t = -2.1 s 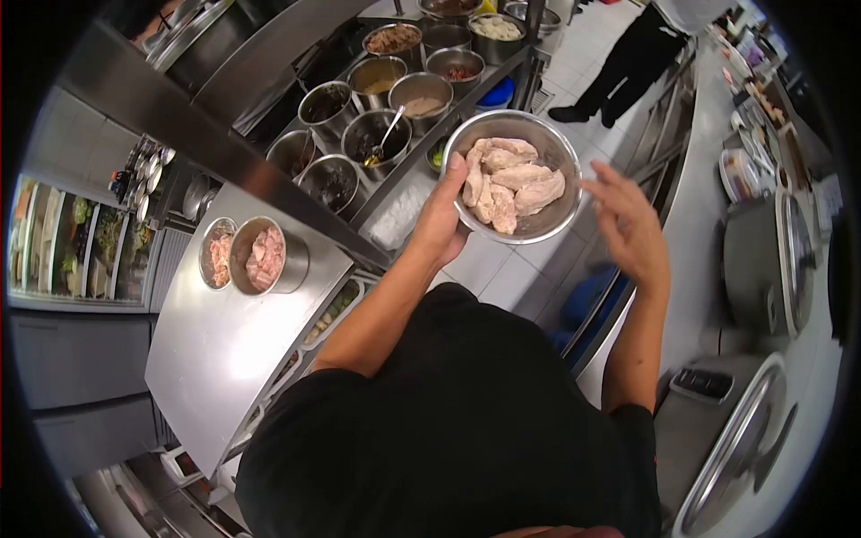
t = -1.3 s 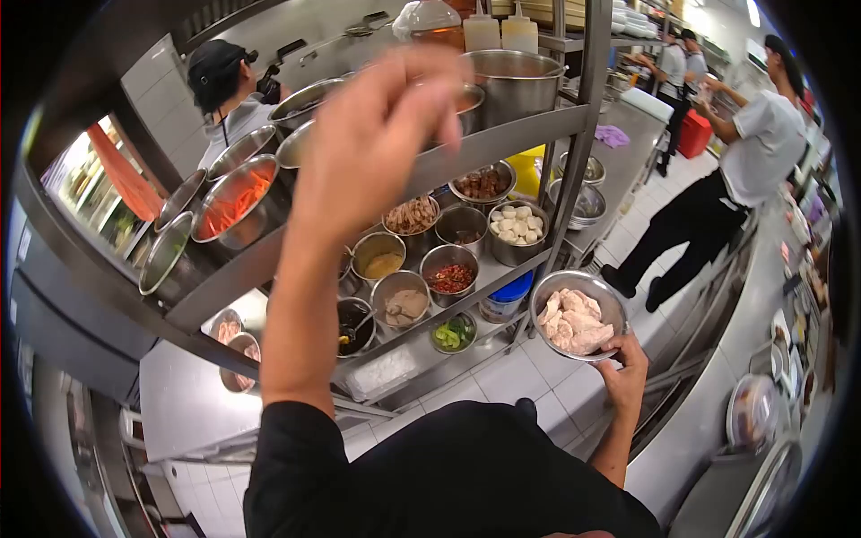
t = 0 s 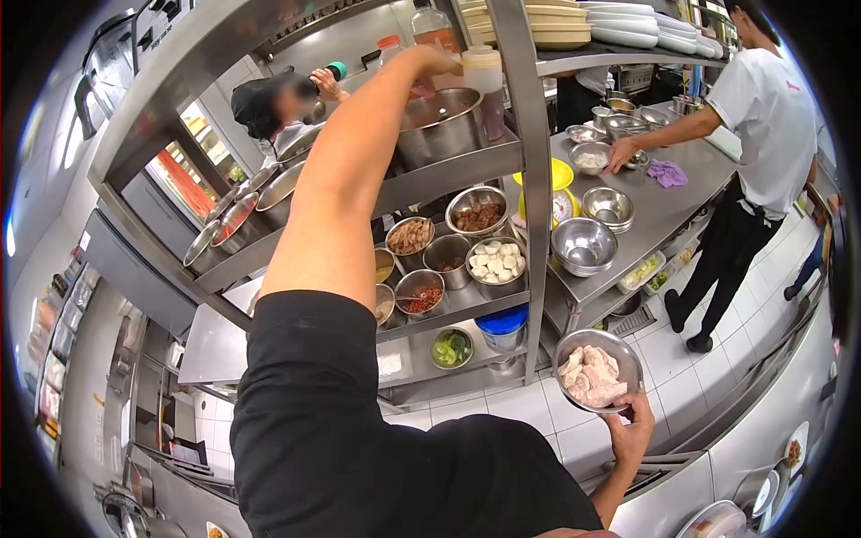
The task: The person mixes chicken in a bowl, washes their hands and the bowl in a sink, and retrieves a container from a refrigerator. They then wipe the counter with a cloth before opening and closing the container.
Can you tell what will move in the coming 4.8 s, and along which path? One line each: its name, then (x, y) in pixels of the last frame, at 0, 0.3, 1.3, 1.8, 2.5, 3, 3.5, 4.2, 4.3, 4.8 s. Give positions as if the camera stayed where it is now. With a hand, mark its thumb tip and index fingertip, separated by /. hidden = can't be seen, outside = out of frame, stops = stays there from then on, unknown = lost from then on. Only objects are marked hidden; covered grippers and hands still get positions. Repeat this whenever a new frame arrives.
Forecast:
steel bowl of raw chicken: (597, 371) (594, 373) (553, 336) (558, 332) (574, 350) (582, 350) (577, 329) (532, 341) (536, 340) (523, 337)
translucent squeeze bottle: (484, 91) (484, 91) (439, 365) (445, 377) (472, 195) (484, 84) hidden hidden hidden hidden
left hand: (465, 75)/(438, 76) (468, 55)/(443, 52) (501, 354)/(495, 318) (494, 383)/(506, 318) (453, 5)/outside (504, 43)/(484, 28) (471, 30)/(457, 40) (499, 326)/(512, 320) (506, 327)/(516, 317) (492, 319)/(513, 324)
right hand: (602, 414)/(620, 404) (599, 415)/(616, 404) (566, 386)/(581, 372) (573, 384)/(588, 371) (589, 397)/(600, 384) (597, 397)/(607, 383) (599, 374)/(610, 361) (529, 363)/(538, 316) (519, 353)/(529, 312) (518, 357)/(507, 333)

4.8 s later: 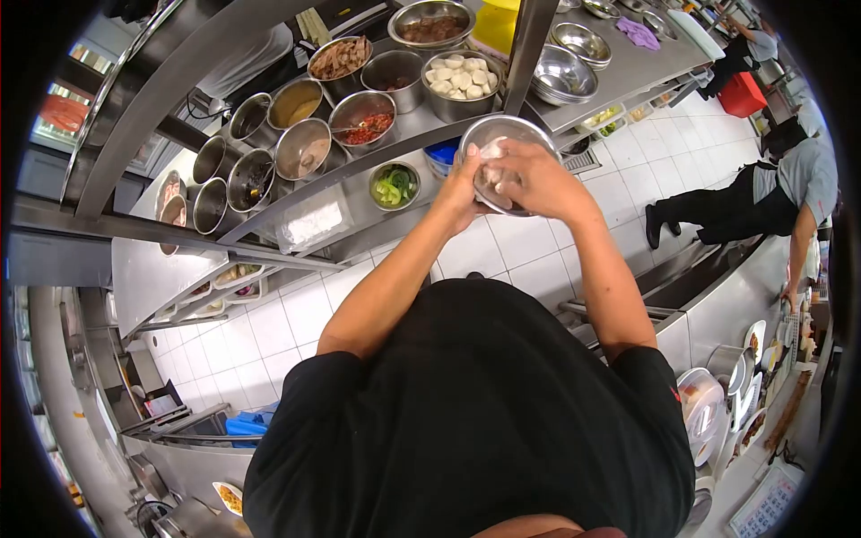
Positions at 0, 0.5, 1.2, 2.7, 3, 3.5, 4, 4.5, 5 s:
steel bowl of raw chicken: (510, 164) (514, 158) (511, 163) (519, 180) (535, 182) (640, 195) (668, 145) (695, 126) (717, 104)
left hand: (473, 141)/(491, 149) (477, 140)/(489, 144) (478, 146)/(493, 150) (488, 154)/(506, 165) (505, 153)/(524, 170) (631, 151)/(636, 177) (660, 103)/(654, 120) (694, 93)/(693, 112) (716, 82)/(713, 93)
right hand: (509, 189)/(493, 158) (513, 178)/(493, 140) (515, 187)/(502, 138) (514, 197)/(510, 167) (539, 211)/(520, 177) (639, 188)/(640, 156) (663, 144)/(662, 131) (702, 118)/(700, 106) (722, 98)/(722, 88)

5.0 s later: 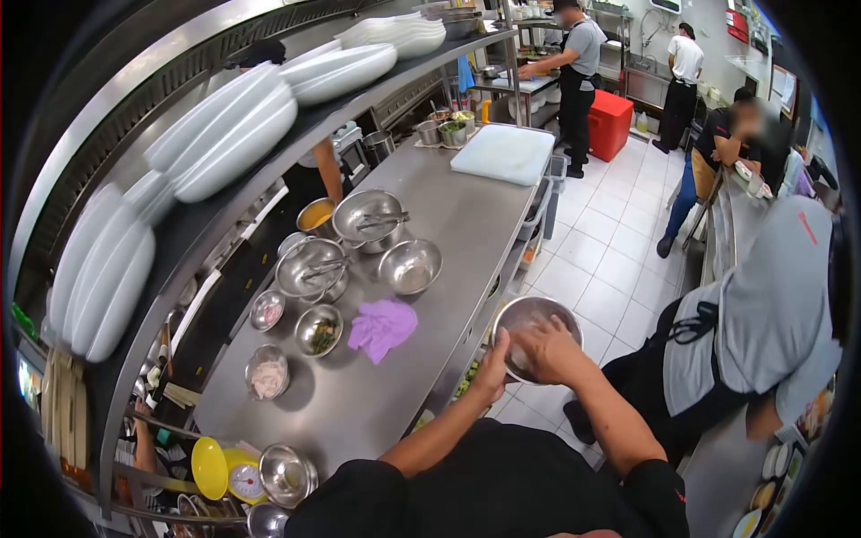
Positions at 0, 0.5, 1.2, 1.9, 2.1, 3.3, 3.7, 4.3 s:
steel bowl of raw chicken: (537, 340) (546, 233) (544, 156) (524, 112) (524, 112) hidden (511, 136) (510, 186)
left hand: (504, 332)/(518, 336) (518, 213)/(533, 222) (529, 143)/(531, 154) (545, 59)/(539, 49) (535, 27)/(519, 30) (525, 75)/(515, 69) (519, 135)/(506, 142) (531, 180)/(510, 191)
right hand: (524, 359)/(519, 330) (537, 221)/(535, 210) (545, 158)/(536, 148) (505, 136)/(498, 125) (512, 138)/(501, 133) (504, 131)/(491, 127) (510, 136)/(499, 134) (519, 178)/(497, 179)

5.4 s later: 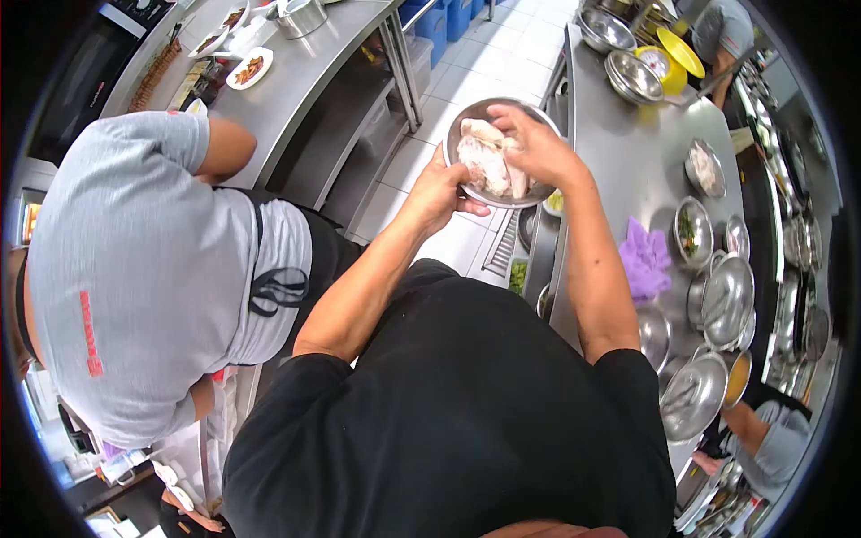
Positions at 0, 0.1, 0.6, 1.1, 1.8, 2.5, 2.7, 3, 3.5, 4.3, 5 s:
steel bowl of raw chicken: (502, 153) (494, 125) (460, 35) (497, 1) outside outside outside outside outside outside outside
left hand: (472, 175)/(473, 142) (465, 143)/(465, 114) (433, 32)/(431, 21) outside outside outside outside outside outside outside outside
right hand: (508, 153)/(494, 112) (513, 113)/(496, 80) (465, 19)/(458, 11) outside outside (592, 29)/(605, 33) (583, 20)/(585, 26) (592, 11)/(595, 16) outside outside outside

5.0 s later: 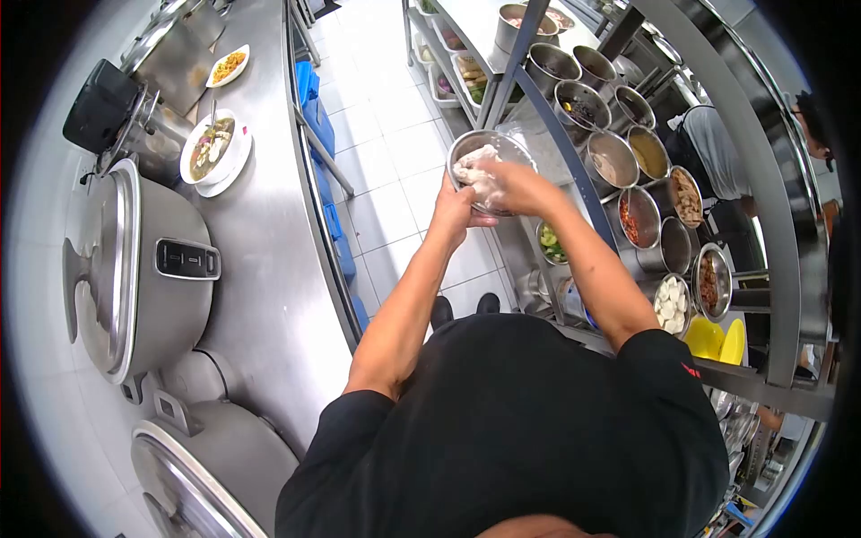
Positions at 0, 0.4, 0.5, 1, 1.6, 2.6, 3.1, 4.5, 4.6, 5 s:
steel bowl of raw chicken: (491, 174) (545, 193) (552, 192) (570, 216) (573, 202) (579, 225) (660, 397) hidden hidden hidden
left hand: (479, 196)/(471, 163) (524, 223)/(516, 187) (527, 221)/(522, 187) (545, 235)/(543, 198) (548, 218)/(545, 177) (543, 234)/(550, 191) (656, 397)/(667, 359) (553, 325)/(559, 296) (465, 272)/(464, 243) (326, 206)/(330, 189)
right hand: (494, 197)/(482, 156) (532, 192)/(525, 159) (541, 197)/(527, 166) (575, 196)/(573, 176) (545, 209)/(561, 164) (608, 230)/(597, 210) (725, 453)/(739, 442) (605, 381)/(606, 360) (531, 305)/(525, 286) (373, 166)/(369, 162)

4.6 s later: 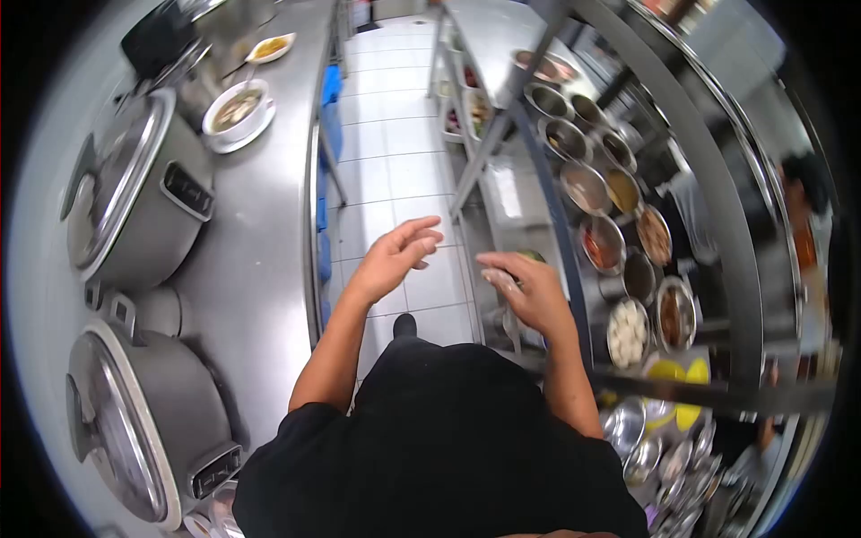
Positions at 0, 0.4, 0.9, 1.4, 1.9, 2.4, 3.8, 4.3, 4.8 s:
left hand: (434, 243)/(438, 224) (328, 164)/(334, 157) (359, 46)/(360, 48) (382, 6)/(381, 5) (447, 7)/(454, 4) outside outside outside outside
right hand: (489, 279)/(486, 261) (374, 150)/(372, 148) (395, 35)/(392, 37) outside outside outside outside outside outside

